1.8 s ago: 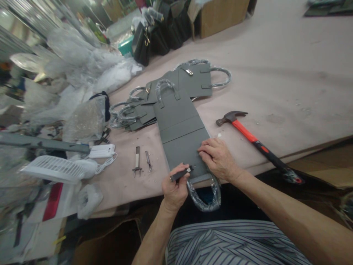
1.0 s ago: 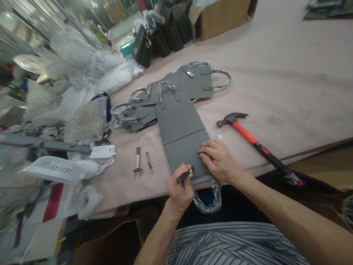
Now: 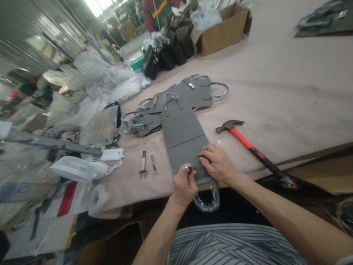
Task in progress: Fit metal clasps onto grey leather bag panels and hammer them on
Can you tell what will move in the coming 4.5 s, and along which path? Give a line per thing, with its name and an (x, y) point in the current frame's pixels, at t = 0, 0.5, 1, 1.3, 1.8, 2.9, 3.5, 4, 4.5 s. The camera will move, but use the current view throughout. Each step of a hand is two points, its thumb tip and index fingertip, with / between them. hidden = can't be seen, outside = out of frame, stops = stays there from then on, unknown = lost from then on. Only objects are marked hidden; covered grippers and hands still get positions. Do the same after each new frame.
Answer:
red and black claw hammer: (252, 149) (252, 149) (253, 158) (258, 150) (239, 185) (252, 152) stops
right hand: (201, 157)/(198, 158) (206, 157)/(203, 155) (245, 156)/(248, 158) (247, 156)/(248, 162) (244, 192)/(262, 201) (206, 171)/(202, 165) (206, 171)/(201, 164) (207, 171)/(200, 165) (219, 161)/(216, 153)

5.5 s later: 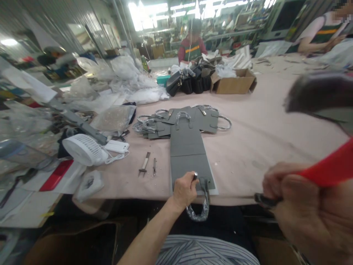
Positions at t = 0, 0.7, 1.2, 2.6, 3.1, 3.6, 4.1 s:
red and black claw hammer: hidden (229, 165) (237, 179) (237, 179) (236, 177) (240, 174) (223, 192)
flat dark metal punch: (195, 176) (197, 177) (162, 157) (164, 167) stops
thin round metal punch: (154, 167) (154, 167) hidden (185, 176) (193, 179) (194, 178) (192, 181)
left hand: (194, 181)/(197, 179) (195, 182)/(197, 181) (167, 163)/(167, 164) (187, 174)/(189, 177) (192, 180)/(195, 182) stops

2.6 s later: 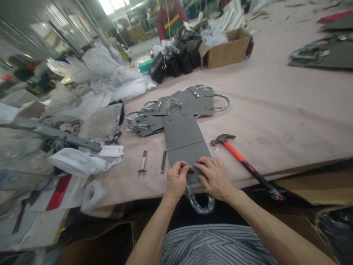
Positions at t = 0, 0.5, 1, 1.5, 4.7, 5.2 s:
red and black claw hammer: (243, 162) (241, 159) (246, 159) (228, 182) hidden hidden
grey leather bag panel with handles: (186, 145) (186, 145) (186, 145) (186, 145) (126, 235) outside
thin round metal punch: (185, 169) (194, 170) (195, 168) (194, 171) hidden hidden
left hand: (187, 166)/(189, 169) (193, 172)/(197, 173) (194, 172)/(198, 171) (194, 172)/(197, 171) outside outside
right hand: (201, 175)/(194, 166) (236, 160)/(236, 155) (234, 168)/(239, 177) (231, 187)/(245, 193) unknown

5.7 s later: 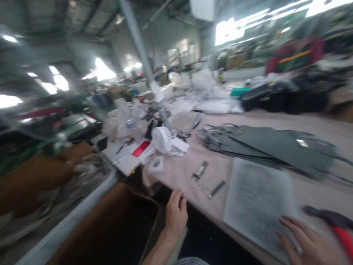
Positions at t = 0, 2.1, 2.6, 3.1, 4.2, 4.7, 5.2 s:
grey leather bag panel with metal clasp: (279, 147) hidden hidden hidden (274, 190) (268, 189) (266, 187)
left hand: (184, 199)/(187, 193) outside (252, 229)/(261, 226) (248, 240)/(258, 241) outside outside outside

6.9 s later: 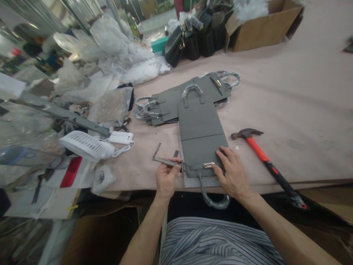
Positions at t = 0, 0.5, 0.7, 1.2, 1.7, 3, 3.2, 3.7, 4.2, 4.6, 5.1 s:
red and black claw hammer: (266, 161) (266, 161) (266, 161) (266, 161) (266, 161) (266, 161) (266, 161) (266, 161) (266, 161) (265, 159) (274, 154)
two-pronged metal punch: (167, 162) (177, 168) (177, 167) (179, 165) (183, 175) (185, 164) (184, 165) (189, 160) (190, 164) (194, 166) (194, 167)
left hand: (180, 164)/(176, 161) (188, 171)/(184, 167) (188, 171)/(185, 167) (187, 168)/(185, 166) (190, 174)/(190, 171) (190, 169)/(190, 166) (190, 169)/(190, 167) (192, 166)/(193, 163) (193, 166)/(194, 165) stops
right hand: (214, 164)/(215, 151) (214, 164)/(215, 151) (213, 164)/(215, 151) (213, 164)/(215, 151) (214, 164)/(216, 152) (214, 164)/(216, 151) (214, 164)/(215, 151) (214, 164)/(215, 151) (216, 165)/(216, 153) (262, 162)/(266, 159) (264, 163)/(264, 172)

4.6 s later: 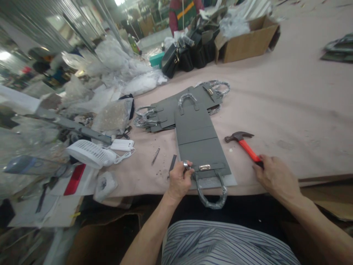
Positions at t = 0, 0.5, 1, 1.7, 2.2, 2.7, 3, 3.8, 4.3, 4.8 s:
red and black claw hammer: (257, 159) (257, 153) (253, 149) (250, 145) (261, 161) stops
two-pronged metal punch: (187, 166) (189, 165) (190, 164) (187, 167) (178, 171) (180, 164) (203, 161) (208, 163) (212, 163) (212, 163)
left hand: (190, 169)/(191, 166) (191, 169)/(192, 166) (190, 169)/(192, 166) (190, 171)/(191, 166) (187, 172)/(187, 170) (192, 165)/(190, 163) (215, 162)/(212, 160) (219, 164)/(216, 163) (221, 165)/(220, 163) (221, 165)/(221, 163)
right hand: (254, 162)/(258, 160) (247, 161)/(249, 169) unknown

